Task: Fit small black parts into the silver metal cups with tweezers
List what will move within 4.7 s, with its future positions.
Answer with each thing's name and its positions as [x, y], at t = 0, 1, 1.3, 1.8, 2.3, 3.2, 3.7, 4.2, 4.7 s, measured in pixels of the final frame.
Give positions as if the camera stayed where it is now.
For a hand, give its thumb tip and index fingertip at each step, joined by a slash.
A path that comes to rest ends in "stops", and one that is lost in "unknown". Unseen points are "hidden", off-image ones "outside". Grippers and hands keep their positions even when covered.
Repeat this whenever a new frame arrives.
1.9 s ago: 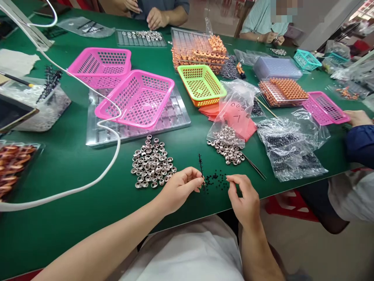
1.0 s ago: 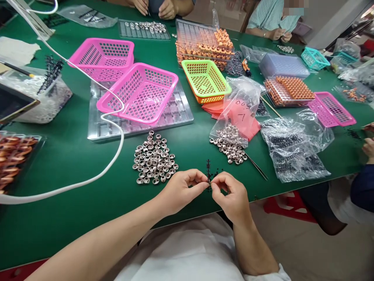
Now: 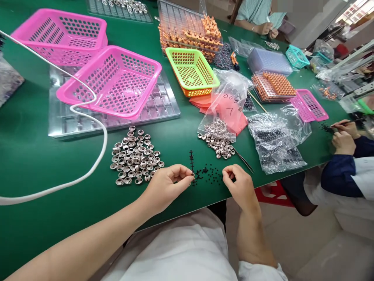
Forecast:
right hand: [227, 171]/[225, 176] [227, 172]/[224, 173] [215, 181]/[212, 182] [204, 184]/[203, 189] [202, 182]/[198, 189] [225, 173]/[225, 177] [211, 184]/[207, 186] [204, 186]/[204, 190] [203, 186]/[202, 190]

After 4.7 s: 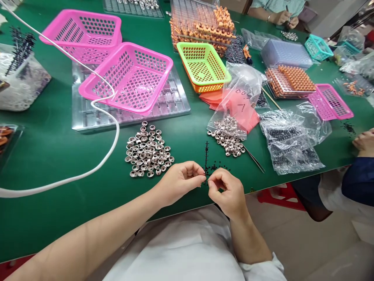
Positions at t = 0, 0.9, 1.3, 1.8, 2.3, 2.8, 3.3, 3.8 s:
black plastic sprue strip: [206, 155] [204, 157] [204, 156] [204, 156] [204, 155] [206, 157] [197, 153] [196, 150]
left hand: [207, 179]/[203, 179] [204, 180]/[201, 181] [205, 176]/[201, 179] [204, 176]/[200, 179] [205, 176]/[201, 178] [206, 178]/[203, 179] [202, 173]/[198, 174] [201, 172]/[197, 174]
right hand: [212, 183]/[211, 187] [212, 179]/[207, 186] [238, 170]/[235, 175] [237, 173]/[232, 175] [238, 173]/[234, 174] [211, 184]/[210, 188] [210, 178]/[206, 185] [230, 170]/[227, 173]

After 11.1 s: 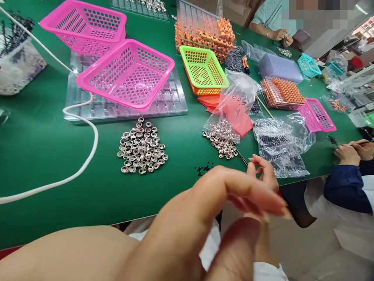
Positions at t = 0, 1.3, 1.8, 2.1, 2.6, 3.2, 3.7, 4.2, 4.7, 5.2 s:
metal tweezers: [242, 158] [242, 158] [242, 158] [243, 162] [241, 162] [253, 176] [250, 178] stops

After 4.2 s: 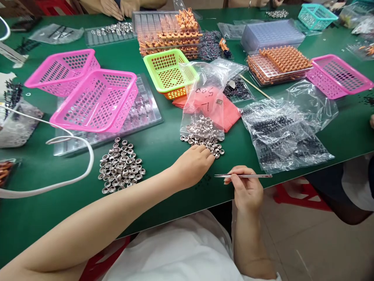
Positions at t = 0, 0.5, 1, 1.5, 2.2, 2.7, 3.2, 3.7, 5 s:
metal tweezers: [244, 176] [242, 176] [242, 177] [245, 175] [242, 185] [240, 190] [238, 191] [238, 191] [243, 191]
silver metal cup: hidden hidden hidden [188, 173] [167, 176] [168, 177] stops
left hand: [205, 163]/[206, 165] [202, 158]/[205, 160] [207, 159]/[206, 162] [182, 177]/[185, 178] [165, 179]/[173, 174] [167, 179]/[173, 175] [169, 179]/[172, 176] [169, 180]/[173, 177] [167, 182]/[173, 179]
right hand: [233, 174]/[235, 174] [233, 175]/[234, 174] [233, 176]/[234, 175] [234, 175]/[234, 171] [208, 181]/[211, 177] [206, 184]/[204, 180] [205, 184]/[202, 181] [203, 183]/[202, 181] [202, 183]/[203, 182]

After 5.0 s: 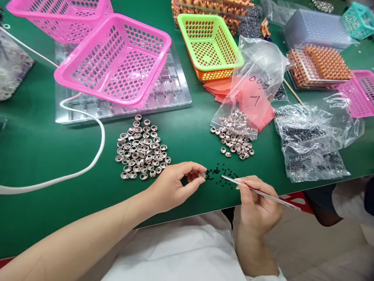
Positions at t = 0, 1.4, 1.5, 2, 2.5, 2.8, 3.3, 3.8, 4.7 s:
metal tweezers: [261, 193] [237, 198] [236, 198] [234, 202] [233, 203] [233, 204] [232, 205] [236, 201] [263, 214]
left hand: [202, 178]/[206, 174] [205, 184]/[198, 182] [205, 184]/[197, 181] [204, 183]/[199, 181] [200, 181]/[202, 178] [200, 180]/[205, 173] [200, 177]/[205, 174] [202, 178]/[206, 175] [204, 183]/[209, 180]
right hand: [241, 185]/[247, 185] [219, 192]/[224, 190] [218, 191]/[224, 190] [215, 193]/[220, 192] [216, 193]/[219, 191] [215, 193]/[217, 191] [215, 194]/[217, 192] [218, 192]/[221, 190] [247, 199]/[237, 190]

